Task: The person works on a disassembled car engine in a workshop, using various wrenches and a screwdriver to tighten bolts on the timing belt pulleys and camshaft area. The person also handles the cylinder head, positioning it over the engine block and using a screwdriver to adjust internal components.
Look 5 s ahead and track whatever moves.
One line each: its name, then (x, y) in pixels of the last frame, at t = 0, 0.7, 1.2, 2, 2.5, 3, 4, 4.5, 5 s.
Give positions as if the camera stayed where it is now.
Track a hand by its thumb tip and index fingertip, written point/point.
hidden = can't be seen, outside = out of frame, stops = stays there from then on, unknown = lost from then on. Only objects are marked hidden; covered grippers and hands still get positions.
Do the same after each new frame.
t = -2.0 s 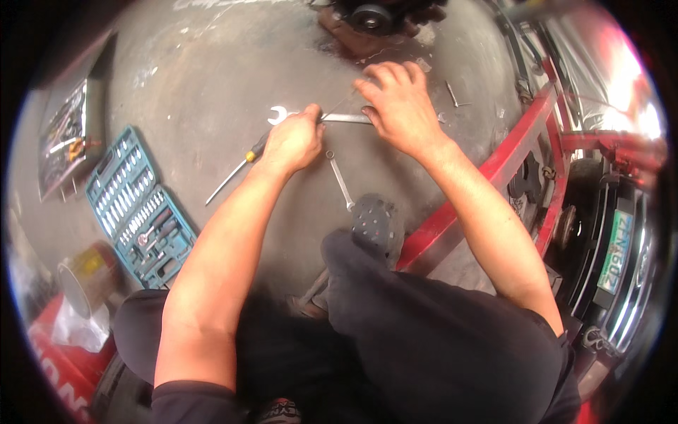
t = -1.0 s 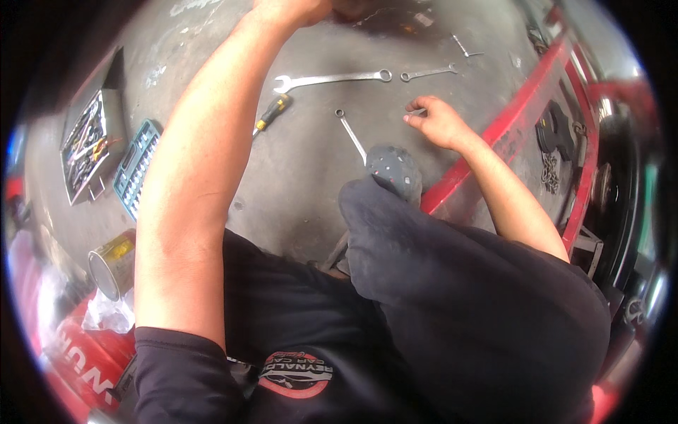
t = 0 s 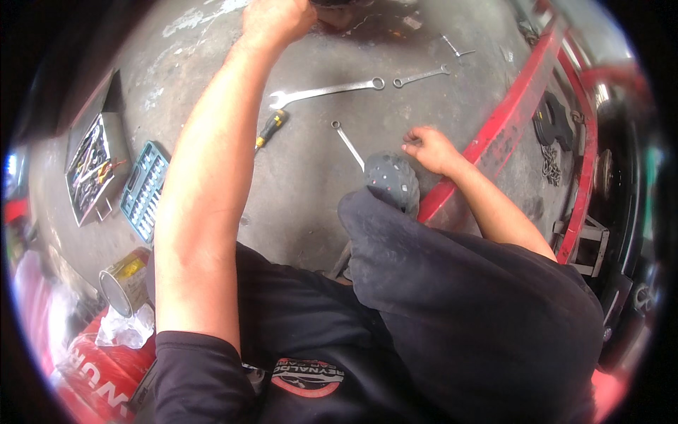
small combination wrench: (350, 146) (350, 146) (350, 146) (350, 146) (350, 146) (350, 146) (343, 120) (371, 111) (377, 63)
left hand: (302, 3)/(297, 4) (307, 15)/(303, 9) (311, 13)/(306, 7) (318, 16)/(312, 10) (321, 15)/(315, 12) (320, 19)/(313, 18) (326, 25)/(323, 25) (336, 34)/(337, 31) (329, 26)/(326, 26)

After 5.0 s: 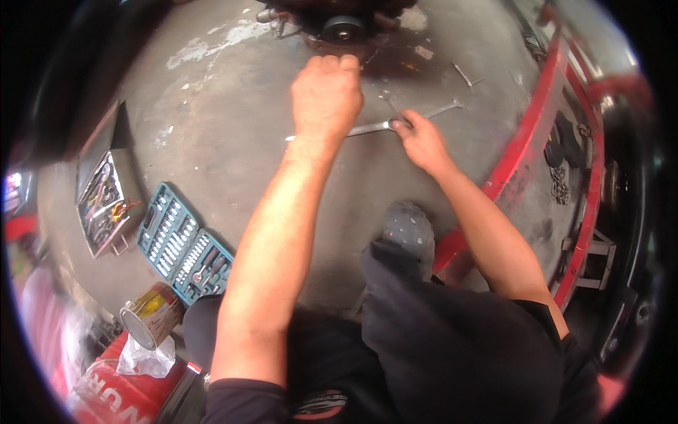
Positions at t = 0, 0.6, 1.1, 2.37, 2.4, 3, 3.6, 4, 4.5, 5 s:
small combination wrench: (397, 112) (368, 181) stops
medium combination wrench: (440, 110) (440, 110) (429, 129) (380, 51) (378, 49) (373, 45) (368, 47) (376, 48) stops
left hand: (347, 74)/(344, 74) (338, 72)/(333, 71) (333, 73)/(330, 74) (337, 69)/(331, 70) (337, 69)/(331, 70) (337, 71)/(331, 73) (332, 82)/(328, 81) (334, 75)/(331, 75) (338, 74)/(334, 76) (341, 72)/(336, 74)
right hand: (395, 124)/(400, 118) (426, 123)/(422, 111) (413, 129)/(414, 125) (384, 58)/(397, 63) (381, 55)/(395, 60) (376, 51)/(392, 58) (374, 56)/(388, 61) (389, 62)/(403, 64) (392, 60)/(408, 64) (392, 55)/(408, 52)

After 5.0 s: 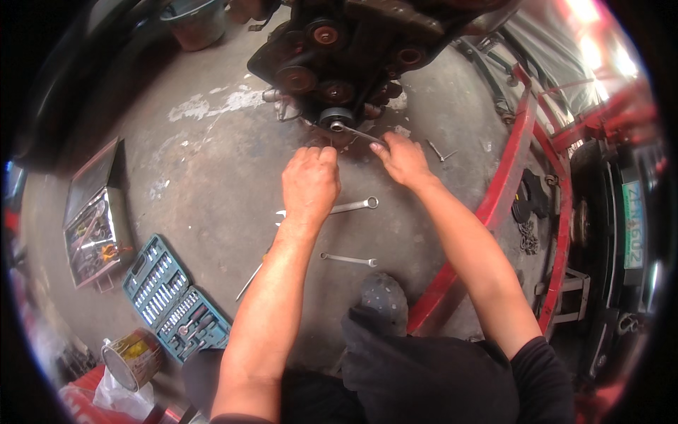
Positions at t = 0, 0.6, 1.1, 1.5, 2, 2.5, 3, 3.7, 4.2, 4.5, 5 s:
medium combination wrench: (364, 136) (361, 134) (362, 134) (360, 134) (362, 136) (365, 135) (369, 139) (377, 129) stops
left hand: (330, 162)/(327, 163) (328, 164)/(327, 165) (330, 161)/(326, 162) (328, 161)/(324, 161) (339, 164)/(336, 166) (338, 173)/(340, 172) (342, 179)/(342, 174) (343, 169)/(343, 167) (341, 167)/(340, 166) (337, 164)/(335, 165) (338, 159)/(334, 162)
right hand: (373, 142)/(387, 137) (359, 101)/(361, 101) (375, 148)/(383, 146) (371, 147)/(384, 148) (365, 148)/(385, 156) (369, 149)/(391, 156) (370, 151)/(389, 158) (373, 144)/(392, 148) stops

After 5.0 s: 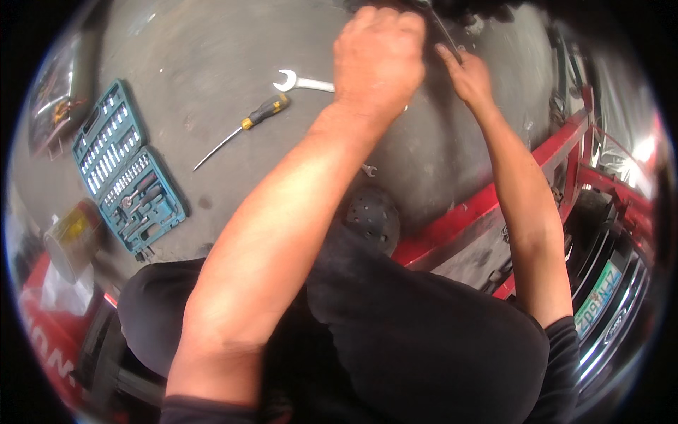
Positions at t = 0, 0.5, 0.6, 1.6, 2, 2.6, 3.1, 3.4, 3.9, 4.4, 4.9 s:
medium combination wrench: (446, 34) (438, 38) (435, 50) (404, 166) (403, 165) (404, 165) (406, 161) (405, 164) (400, 179) (398, 173) (398, 169)
metal spring with long wire end: hidden hidden hidden (396, 21) hidden hidden hidden hidden (419, 40) (414, 46) (405, 60)
left hand: (412, 36)/(407, 37) (387, 22)/(385, 16) (391, 24)/(391, 17) (370, 28)/(374, 25) (369, 26)/(376, 26) (390, 12)/(394, 7) (385, 1)/outside (377, 7)/(383, 6) (374, 44)/(382, 41) (382, 35)/(388, 34) (384, 18)/(385, 18)
right hand: (436, 45)/(450, 64) (426, 42)/(437, 57) (432, 44)/(440, 59) (413, 183)/(423, 186) (411, 182)/(423, 187) (410, 181)/(421, 185) (410, 179)/(421, 183) (409, 180)/(422, 186) (407, 192)/(422, 200) (405, 188)/(419, 196) (403, 184)/(415, 190)

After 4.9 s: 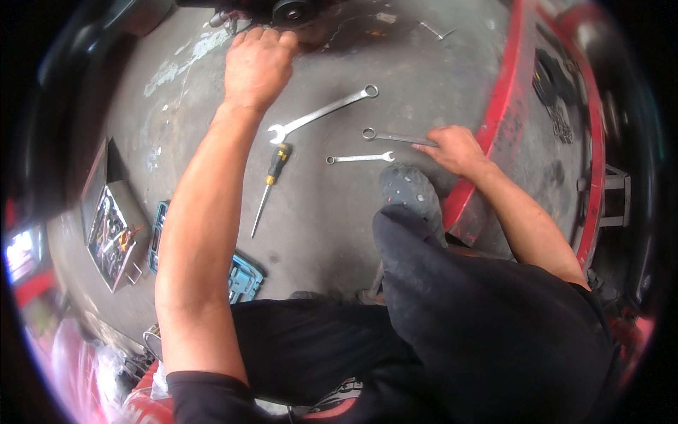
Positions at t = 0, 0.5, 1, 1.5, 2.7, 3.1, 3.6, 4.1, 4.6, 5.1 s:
medium combination wrench: (405, 139) (368, 52) (350, 56) (299, 84) (214, 172) stops
metal spring with long wire end: (318, 60) (322, 74) (325, 87) (319, 106) (357, 183) (357, 183) (355, 165) (308, 69) (301, 53) (291, 41)
left hand: (281, 49)/(283, 48) (281, 49)/(283, 46) (335, 112)/(319, 76) (303, 110)/(305, 98) (200, 176)/(203, 180) (197, 181)/(200, 180) (195, 180)/(197, 176) (196, 177)/(198, 174) (191, 177)/(194, 175) (189, 176)/(190, 172)
right hand: (416, 147)/(434, 146) (363, 80)/(379, 114) (328, 62)/(319, 75) (313, 81)/(307, 88) (358, 194)/(348, 180) (355, 194)/(346, 178) (354, 175)/(348, 165) (309, 83)/(303, 70) (305, 78)/(292, 73) (300, 62)/(285, 55)

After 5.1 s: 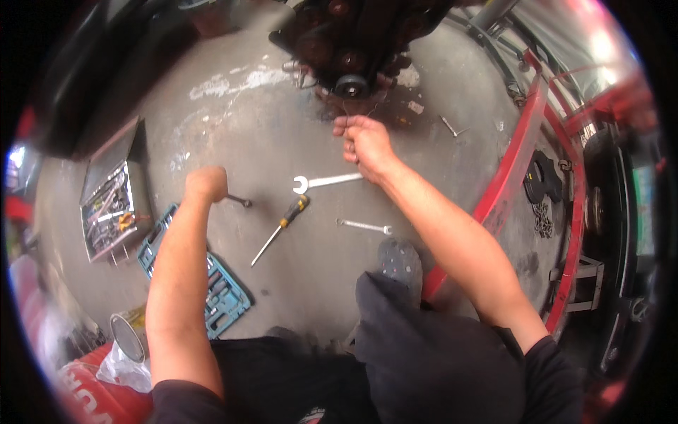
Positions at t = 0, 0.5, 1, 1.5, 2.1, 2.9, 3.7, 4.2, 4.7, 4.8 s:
medium combination wrench: (232, 197) (231, 195) (232, 196) (241, 175) (322, 92) (328, 85) stops
metal spring with long wire end: (345, 113) (339, 121) (349, 118) (349, 107) (355, 106) (357, 107) (355, 105) (357, 107) (356, 103) (354, 102)
left hand: (213, 190)/(214, 187) (209, 196)/(210, 193) (212, 193)/(215, 190) (221, 180)/(221, 181) (296, 97)/(295, 97) (298, 75)/(298, 78) (266, 39)/(261, 40) (274, 66)/(270, 67) stops
right hand: (347, 134)/(337, 123) (353, 132)/(344, 120) (362, 120)/(362, 112) (363, 112)/(359, 106) (365, 115)/(360, 112) (369, 116)/(367, 111) (368, 113)/(364, 109) (370, 115)/(365, 111) (370, 111)/(364, 108) (367, 108)/(361, 106)

